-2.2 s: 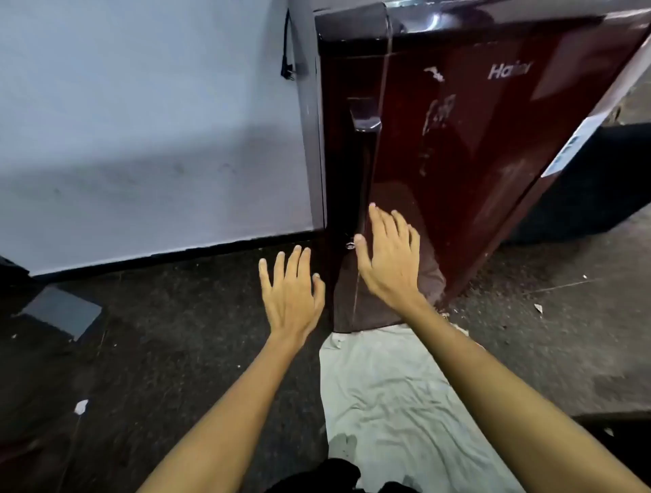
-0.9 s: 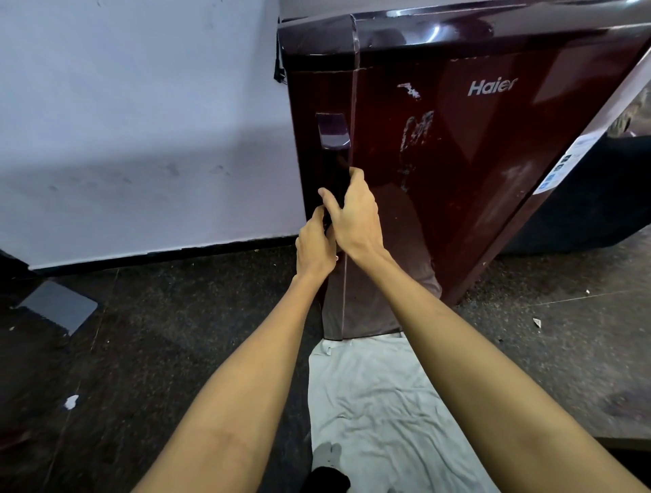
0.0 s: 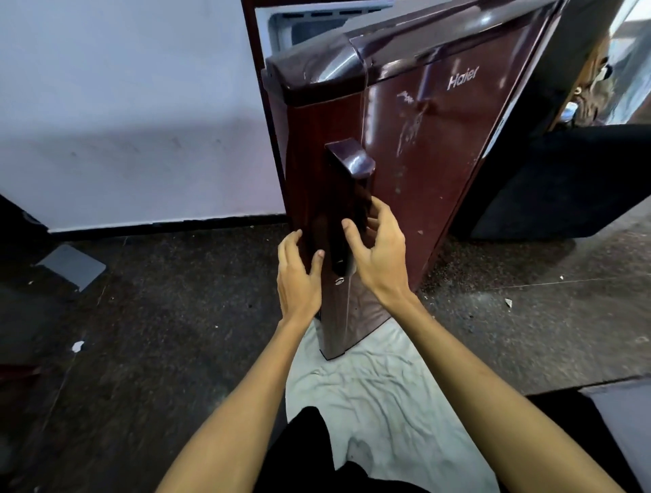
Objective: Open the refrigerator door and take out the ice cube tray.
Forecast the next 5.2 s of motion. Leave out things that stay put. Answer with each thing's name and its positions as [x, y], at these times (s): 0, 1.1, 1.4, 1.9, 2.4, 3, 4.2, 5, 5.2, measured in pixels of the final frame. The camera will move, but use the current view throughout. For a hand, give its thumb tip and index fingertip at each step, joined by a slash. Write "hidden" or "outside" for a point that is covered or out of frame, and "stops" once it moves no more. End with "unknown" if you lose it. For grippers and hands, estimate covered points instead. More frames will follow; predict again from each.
maroon refrigerator door: [397, 173] [460, 221] [495, 235] [529, 242] [535, 237] [548, 237] [444, 202] stops
left hand: [321, 248]/[301, 229] [474, 342]/[433, 331] [532, 360]/[494, 352] [589, 371]/[573, 369] [616, 389]/[609, 368] [531, 386]/[521, 364] [338, 111]/[333, 108] [334, 50]/[310, 55] [333, 54]/[313, 57]
right hand: [348, 219]/[364, 196] [544, 320]/[546, 303] [614, 331]/[611, 313] outside outside [599, 399]/[601, 385] [390, 105]/[397, 93] [392, 52]/[403, 57] [395, 55]/[405, 54]

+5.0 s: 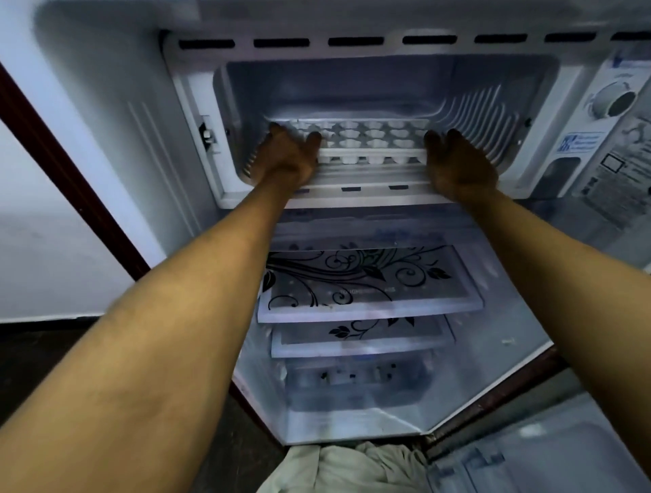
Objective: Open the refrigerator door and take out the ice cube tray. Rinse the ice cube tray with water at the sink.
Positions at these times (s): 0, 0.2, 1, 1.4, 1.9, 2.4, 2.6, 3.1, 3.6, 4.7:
white ice cube tray: [361, 140] [366, 141] [432, 299] outside hidden hidden hidden hidden hidden hidden
left hand: [321, 121]/[277, 126] [317, 127]/[282, 130] [286, 305]/[254, 275] outside unknown
right hand: [432, 128]/[447, 134] [438, 133]/[451, 130] [590, 315]/[604, 269] unknown

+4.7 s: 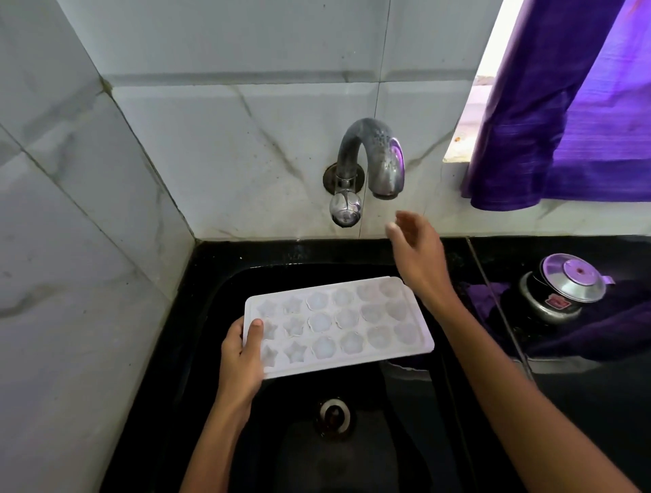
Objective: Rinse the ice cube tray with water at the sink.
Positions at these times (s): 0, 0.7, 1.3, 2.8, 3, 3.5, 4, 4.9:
white ice cube tray: [336, 325] [337, 344] [333, 344] [332, 313] [343, 321] [348, 320] [368, 325] [374, 323]
left hand: [258, 319]/[265, 313] [257, 339]/[262, 327] [256, 333]/[259, 320] [255, 302]/[260, 293] [264, 303]/[268, 294] [269, 303]/[273, 295] [284, 303]/[289, 296] [282, 301]/[297, 309]
right hand: [387, 222]/[394, 211] [329, 193]/[336, 201] [385, 254]/[395, 252] [350, 342]/[368, 284] [343, 355]/[362, 293] [349, 342]/[372, 283] [337, 345]/[362, 285] [343, 340]/[362, 283]

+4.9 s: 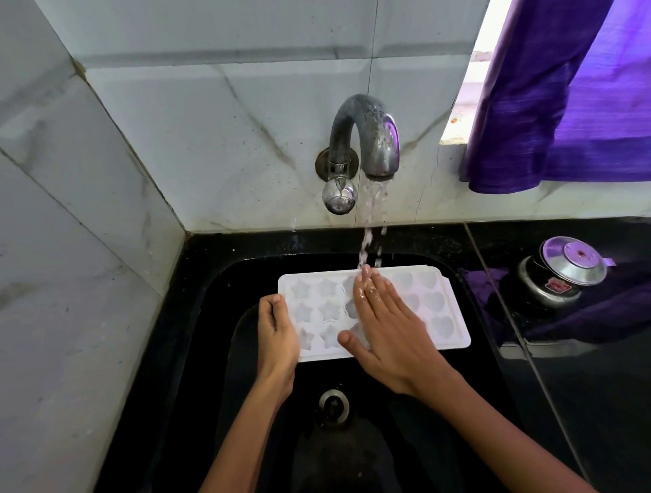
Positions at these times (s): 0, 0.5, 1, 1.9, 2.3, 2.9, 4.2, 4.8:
white ice cube tray: [371, 312] [381, 311] [397, 312] [411, 297] [414, 286] [338, 303] [353, 413] [341, 320]
left hand: [276, 293]/[292, 300] [285, 292]/[303, 300] [299, 287]/[317, 297] [319, 272]/[336, 282] [323, 271]/[343, 278] [242, 295]/[266, 292] [262, 417]/[279, 409] [255, 333]/[265, 317]
right hand: [339, 330]/[358, 272] [336, 331]/[347, 272] [336, 321]/[342, 267] [369, 342]/[382, 288] [324, 353]/[332, 298] [389, 323]/[411, 271] [453, 420]/[441, 436] [358, 307]/[373, 270]

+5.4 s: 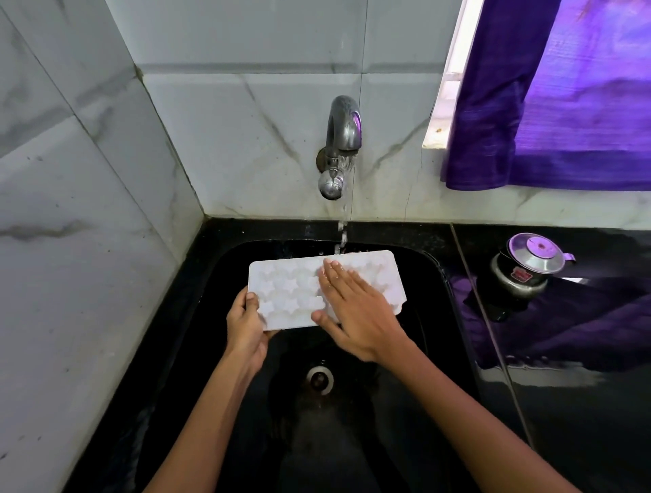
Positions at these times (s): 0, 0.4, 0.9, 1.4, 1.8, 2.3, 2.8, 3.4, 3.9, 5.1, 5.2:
white ice cube tray: [325, 290] [339, 286] [341, 282] [364, 283] [356, 275] [368, 276] [377, 267] [334, 266] [312, 279] [328, 294] [332, 295]
left hand: [252, 292]/[261, 280] [263, 283]/[273, 271] [268, 280]/[275, 267] [288, 277]/[294, 267] [284, 273]/[289, 263] [295, 271]/[303, 261] [315, 268]/[324, 258] [269, 264]/[274, 255] [241, 276]/[251, 268] [253, 297]/[260, 286] [256, 299]/[265, 289]
right hand: [315, 306]/[326, 262] [325, 285]/[353, 239] [329, 284]/[354, 239] [321, 278]/[346, 236] [328, 280]/[350, 239] [329, 281]/[338, 246] [307, 290]/[300, 260] [359, 277]/[368, 243] [364, 265]/[393, 252] [403, 282]/[399, 272] [409, 286]/[406, 275]

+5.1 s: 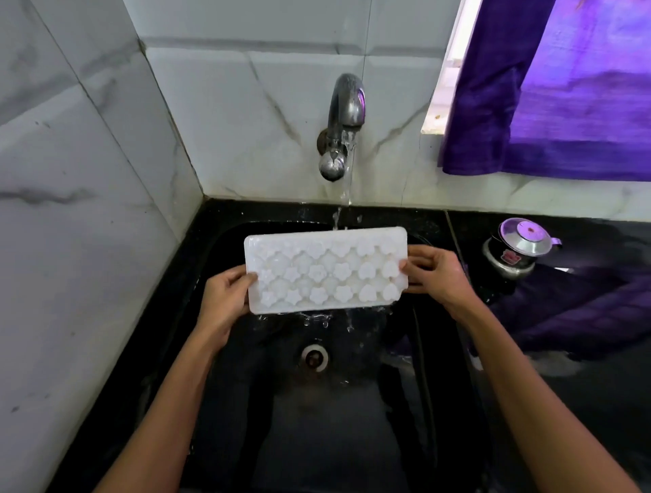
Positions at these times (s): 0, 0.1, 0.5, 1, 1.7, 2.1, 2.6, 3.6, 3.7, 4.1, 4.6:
white ice cube tray: [327, 270] [330, 271] [333, 335] [324, 367] [290, 286] [287, 282] [288, 279] [290, 279] [289, 279] [287, 273] [286, 266]
left hand: [254, 272]/[261, 262] [257, 274]/[266, 265] [250, 338]/[267, 323] [260, 364]/[270, 370] [226, 285]/[239, 286] [224, 279]/[238, 282] [223, 276]/[239, 278] [226, 277]/[238, 278] [225, 275]/[239, 277] [220, 269]/[232, 271] [220, 262]/[231, 262]
right hand: [399, 261]/[395, 252] [405, 264]/[402, 254] [404, 334]/[405, 333] [397, 362]/[390, 367] [326, 271]/[337, 254] [324, 261]/[336, 250] [326, 255]/[342, 248] [328, 253]/[340, 244] [331, 255]/[339, 246] [334, 275]/[342, 251] [327, 289]/[338, 246]

